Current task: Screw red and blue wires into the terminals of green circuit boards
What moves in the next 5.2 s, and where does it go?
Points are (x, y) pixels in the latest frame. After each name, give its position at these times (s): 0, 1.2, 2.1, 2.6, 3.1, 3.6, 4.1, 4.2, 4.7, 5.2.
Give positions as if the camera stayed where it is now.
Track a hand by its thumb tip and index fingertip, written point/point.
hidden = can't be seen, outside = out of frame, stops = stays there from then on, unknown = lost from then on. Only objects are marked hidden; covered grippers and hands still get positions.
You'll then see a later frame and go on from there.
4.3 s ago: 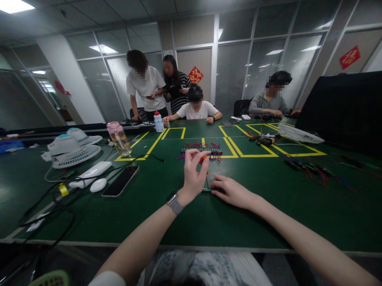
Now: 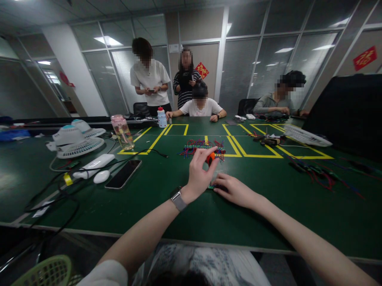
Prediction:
left hand: (217, 158)/(218, 149) (214, 157)/(217, 149) (209, 156)/(217, 148) (214, 157)/(217, 150) (216, 158)/(219, 152) (210, 156)/(216, 144) (217, 159)/(220, 152) (213, 158)/(218, 153) (211, 157)/(215, 143) (216, 159)/(219, 149)

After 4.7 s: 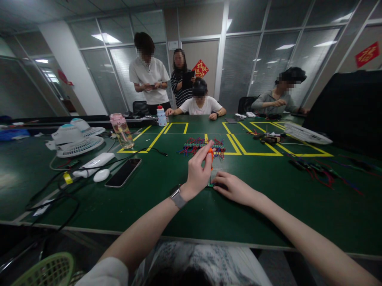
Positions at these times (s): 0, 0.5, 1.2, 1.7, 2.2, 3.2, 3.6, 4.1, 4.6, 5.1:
orange and black screwdriver: (212, 162) (211, 161) (209, 162) (207, 165) (209, 172) (201, 170) stops
left hand: (210, 155)/(215, 141) (216, 157)/(219, 147) (217, 156)/(215, 153) (219, 157)/(212, 160) (206, 152)/(211, 165) (203, 147)/(197, 165) (201, 147)/(197, 167) (198, 146)/(195, 162) stops

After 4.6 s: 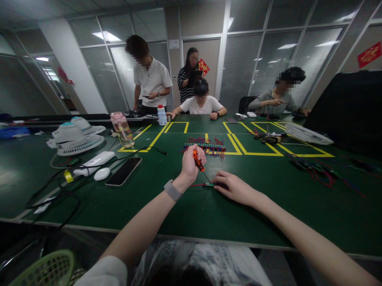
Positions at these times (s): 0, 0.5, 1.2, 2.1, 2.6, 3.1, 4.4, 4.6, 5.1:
orange and black screwdriver: (201, 167) (201, 167) (202, 167) (210, 165) (210, 165) (210, 165) (213, 167) (212, 162) (213, 161)
left hand: (198, 144)/(198, 160) (199, 143)/(198, 161) (202, 143)/(199, 162) (214, 147)/(221, 151) (215, 147)/(218, 151) (213, 150)/(217, 151) (219, 154)/(223, 154) (218, 154)/(222, 153) (216, 153)/(221, 149)

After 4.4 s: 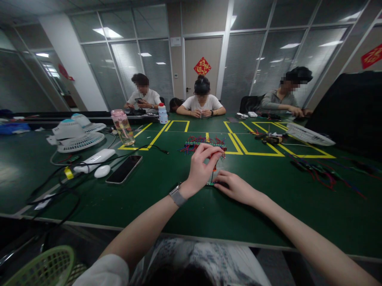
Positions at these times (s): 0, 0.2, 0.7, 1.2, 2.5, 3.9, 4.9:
orange and black screwdriver: (214, 166) (213, 161) (214, 160) stops

